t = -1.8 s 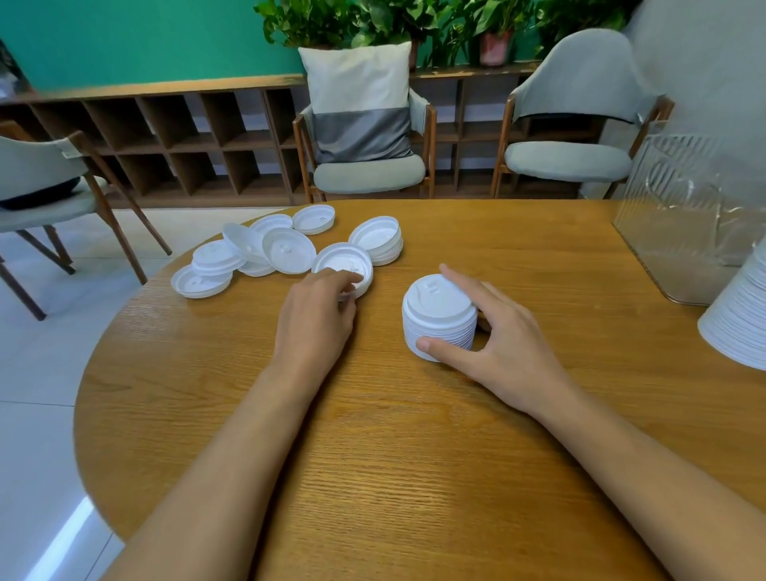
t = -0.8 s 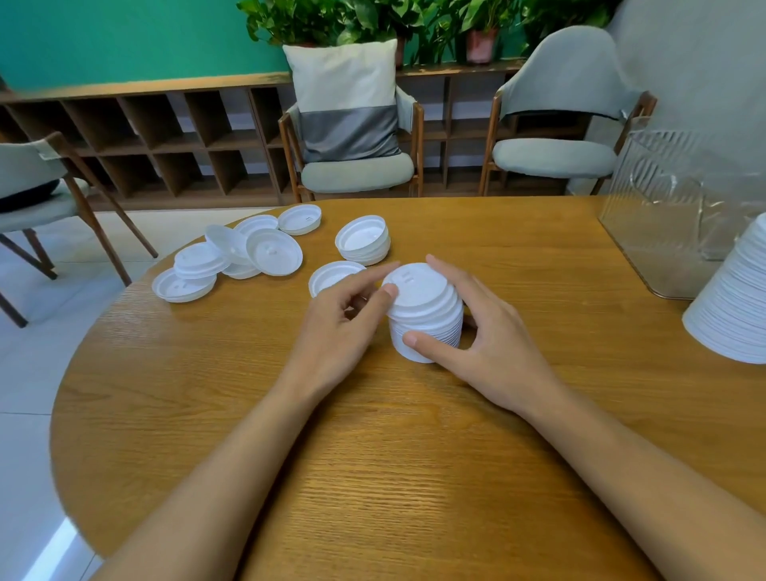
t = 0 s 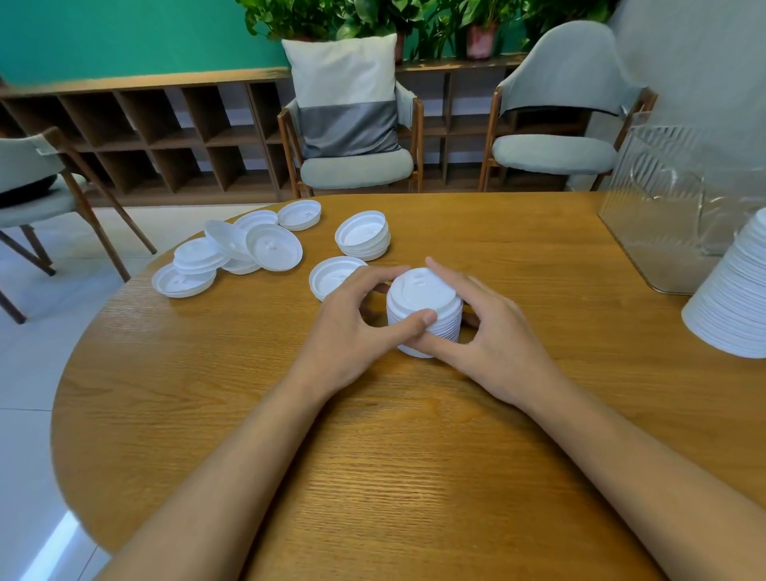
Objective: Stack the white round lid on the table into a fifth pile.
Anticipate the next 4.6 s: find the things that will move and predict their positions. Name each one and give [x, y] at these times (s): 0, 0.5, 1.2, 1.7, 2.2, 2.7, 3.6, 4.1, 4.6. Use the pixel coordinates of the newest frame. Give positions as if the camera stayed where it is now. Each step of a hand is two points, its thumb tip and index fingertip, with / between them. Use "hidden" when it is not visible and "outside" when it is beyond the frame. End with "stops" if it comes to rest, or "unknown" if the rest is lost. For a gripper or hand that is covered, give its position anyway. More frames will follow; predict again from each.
white round plastic lid: [335, 277] [342, 276] [368, 256] [413, 286] [418, 287] [422, 290] [425, 289] hidden hidden
white round plastic lid: hidden hidden [357, 286] [357, 286] [357, 286] [357, 286] [361, 265] [407, 272] [417, 277]
left hand: [432, 316]/[414, 269] [346, 301]/[358, 283] [354, 263]/[345, 247] [399, 282]/[402, 278] [413, 299]/[399, 257] [433, 309]/[413, 266] [359, 270]/[349, 262] [378, 270]/[387, 246] [433, 302]/[407, 250]
right hand: [410, 338]/[428, 258] [411, 338]/[429, 258] [411, 327]/[428, 259] [411, 328]/[427, 254] [407, 331]/[433, 244] [411, 335]/[428, 256] [408, 331]/[430, 259] [405, 328]/[433, 238] [408, 328]/[426, 250]

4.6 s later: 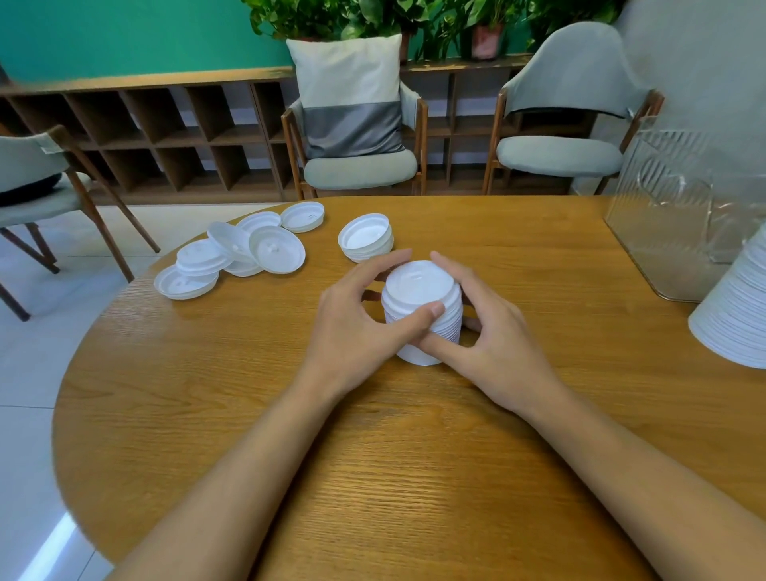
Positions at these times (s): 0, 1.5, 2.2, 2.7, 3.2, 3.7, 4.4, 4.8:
white round plastic lid: [421, 286] [437, 283] [437, 283] [437, 283] hidden hidden hidden hidden
white round plastic lid: [364, 232] [364, 232] [376, 246] [394, 249] [444, 282] [444, 281] [444, 288] [443, 289]
white round plastic lid: hidden hidden [376, 251] [391, 263] stops
left hand: [436, 308]/[411, 255] [388, 259]/[395, 251] [366, 277]/[377, 261] [369, 254]/[359, 220] [443, 286]/[433, 259] [459, 298]/[435, 254] [457, 316]/[436, 269] [392, 304]/[394, 293]
right hand: [411, 335]/[430, 255] [413, 338]/[436, 259] [417, 336]/[437, 259] [430, 328]/[451, 264] [425, 328]/[450, 249] [429, 330]/[450, 245] [425, 336]/[442, 258] [423, 333]/[442, 258]

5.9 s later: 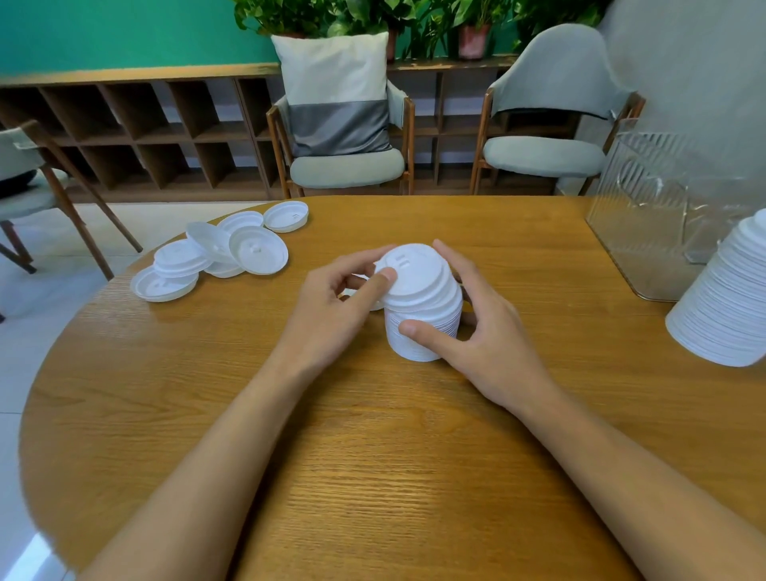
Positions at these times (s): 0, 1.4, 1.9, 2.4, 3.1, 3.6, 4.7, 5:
white round plastic lid: [412, 272] [434, 283] [434, 283] [434, 283] [434, 283] hidden hidden hidden
white round plastic lid: [364, 291] [364, 291] [365, 276] [368, 270] [400, 268] [419, 282] [434, 281] [434, 281]
white round plastic lid: hidden hidden hidden hidden [370, 301] [370, 301] [374, 284] [363, 252]
left hand: [386, 271]/[396, 248] [368, 277]/[372, 267] [367, 306]/[363, 301] [379, 286]/[362, 279] [372, 257]/[374, 246] [429, 296]/[413, 255] [369, 300]/[369, 286] [360, 266]/[349, 242]
right hand: [404, 327]/[434, 242] [409, 331]/[435, 254] [410, 331]/[436, 255] [413, 317]/[436, 253] [408, 320]/[445, 230] [402, 329]/[426, 247] [410, 325]/[439, 250] [415, 311]/[440, 250]

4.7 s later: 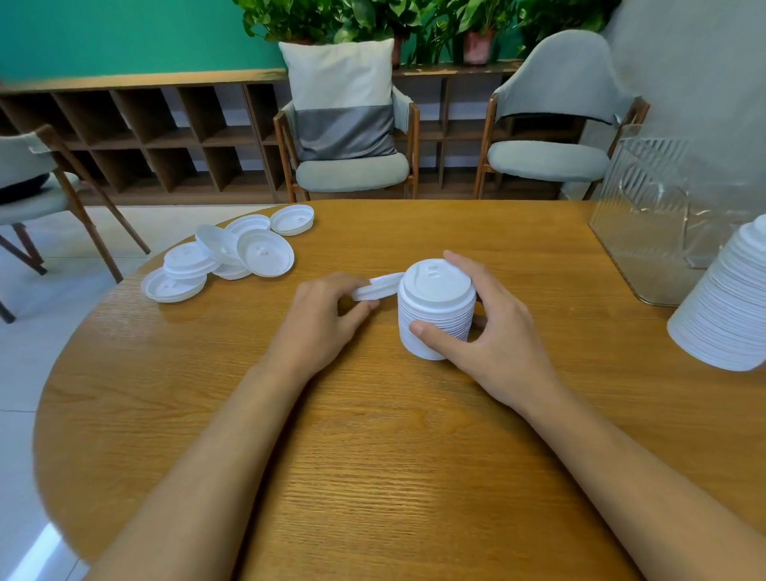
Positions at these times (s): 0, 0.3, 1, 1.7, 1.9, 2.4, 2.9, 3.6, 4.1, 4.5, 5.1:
white round plastic lid: [378, 286] [367, 255] [425, 284] [416, 283] [416, 283] [416, 283] [416, 283] [416, 283] [416, 283] [416, 283] hidden
white round plastic lid: [266, 253] [266, 253] [266, 253] [266, 253] [266, 253] [267, 253] [315, 281] [398, 310] [395, 289] [411, 254] [470, 285]
white round plastic lid: [218, 244] [218, 244] [218, 244] [218, 244] [218, 244] [217, 243] [261, 260] [343, 276] stops
white round plastic lid: [231, 270] [231, 270] [231, 270] [231, 270] hidden hidden hidden [343, 286] hidden hidden hidden
white round plastic lid: [190, 260] [190, 260] [190, 260] [190, 260] [190, 260] hidden hidden [296, 291] [283, 295] stops
white round plastic lid: [174, 285] [174, 285] [174, 285] [174, 285] [174, 285] [174, 287] [175, 290] [206, 289] stops
left hand: [373, 302]/[373, 288] [364, 269]/[354, 245] [423, 288]/[411, 255] [363, 271]/[369, 255] [283, 282]/[278, 260] [250, 240]/[215, 215] [293, 267]/[264, 241] [409, 311]/[397, 272] [400, 297]/[398, 288] [392, 265]/[394, 228] [469, 295]/[446, 265]
right hand: [413, 327]/[442, 254] [418, 313]/[442, 253] [408, 325]/[433, 248] [393, 342]/[418, 259] [369, 338]/[393, 255] [347, 339]/[366, 254] [352, 338]/[373, 254] [454, 352]/[477, 265] [460, 332]/[476, 266] [457, 328]/[486, 252] [454, 329]/[483, 251]

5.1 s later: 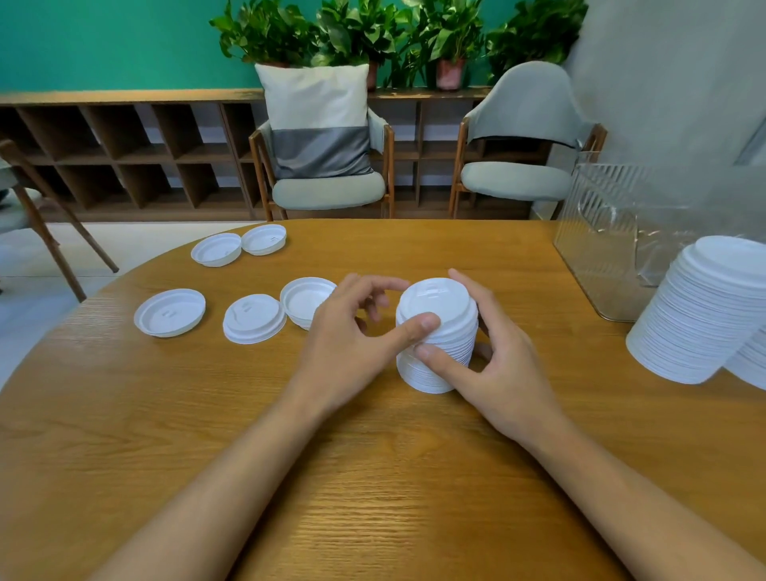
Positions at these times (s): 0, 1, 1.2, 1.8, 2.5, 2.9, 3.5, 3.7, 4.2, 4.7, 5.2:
white round plastic lid: [309, 300] [309, 300] [311, 300] [353, 273] [427, 312] [428, 311] [430, 313] [430, 313] [430, 313] [430, 313] hidden
white round plastic lid: hidden hidden hidden [327, 311] [327, 311] [327, 311] [327, 311] [331, 310] [355, 288] [405, 291] [421, 311]
left hand: [434, 317]/[413, 286] [338, 313]/[339, 291] [320, 323]/[334, 308] [339, 275]/[327, 233] [417, 300]/[416, 282] [440, 328]/[420, 284] [352, 316]/[345, 297] [361, 333]/[342, 300] [355, 281]/[353, 255] [377, 276]/[387, 258] [434, 315]/[421, 272]
right hand: [421, 351]/[449, 273] [419, 363]/[438, 285] [418, 365]/[437, 284] [425, 347]/[438, 285] [419, 352]/[438, 277] [417, 360]/[435, 284] [413, 367]/[435, 285] [412, 367]/[436, 284] [418, 348]/[438, 286] [415, 348]/[443, 266] [414, 353]/[433, 280]

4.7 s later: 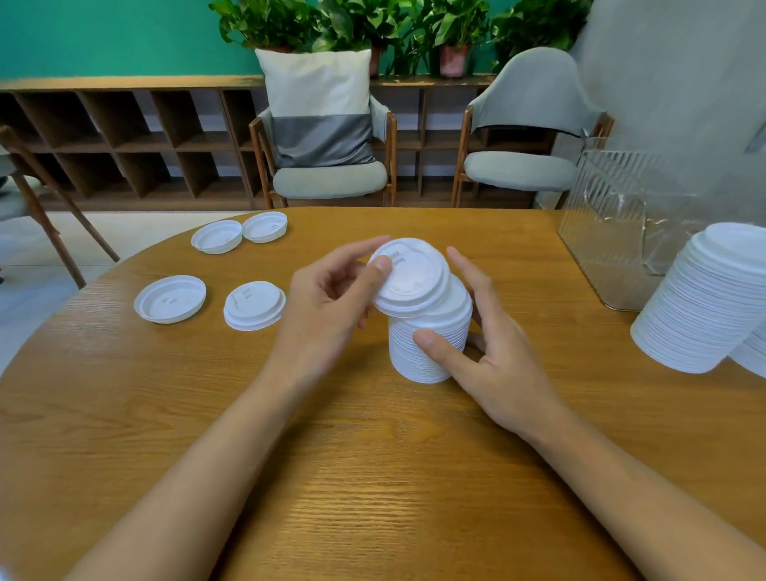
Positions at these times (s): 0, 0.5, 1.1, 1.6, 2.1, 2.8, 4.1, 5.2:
white round plastic lid: [408, 276] [425, 296] [423, 298] [359, 286] [359, 286] hidden hidden hidden
white round plastic lid: [254, 304] [254, 304] [254, 304] [243, 306] [244, 278] [307, 281] [323, 285] [323, 285]
white round plastic lid: [170, 298] [170, 298] [170, 298] [170, 298] [170, 298] [170, 298] [167, 297] [335, 250]
left hand: [380, 262]/[389, 244] [438, 301]/[424, 258] [434, 319]/[420, 268] [273, 325]/[260, 301] [281, 297]/[249, 259] [335, 315]/[310, 255] [227, 308]/[210, 283] [308, 250]/[315, 222]
right hand: [418, 335]/[447, 252] [417, 340]/[437, 266] [405, 365]/[430, 273] [331, 356]/[360, 264] [321, 329]/[347, 265] [323, 325]/[354, 242] [314, 352]/[337, 267] [344, 317]/[375, 251]

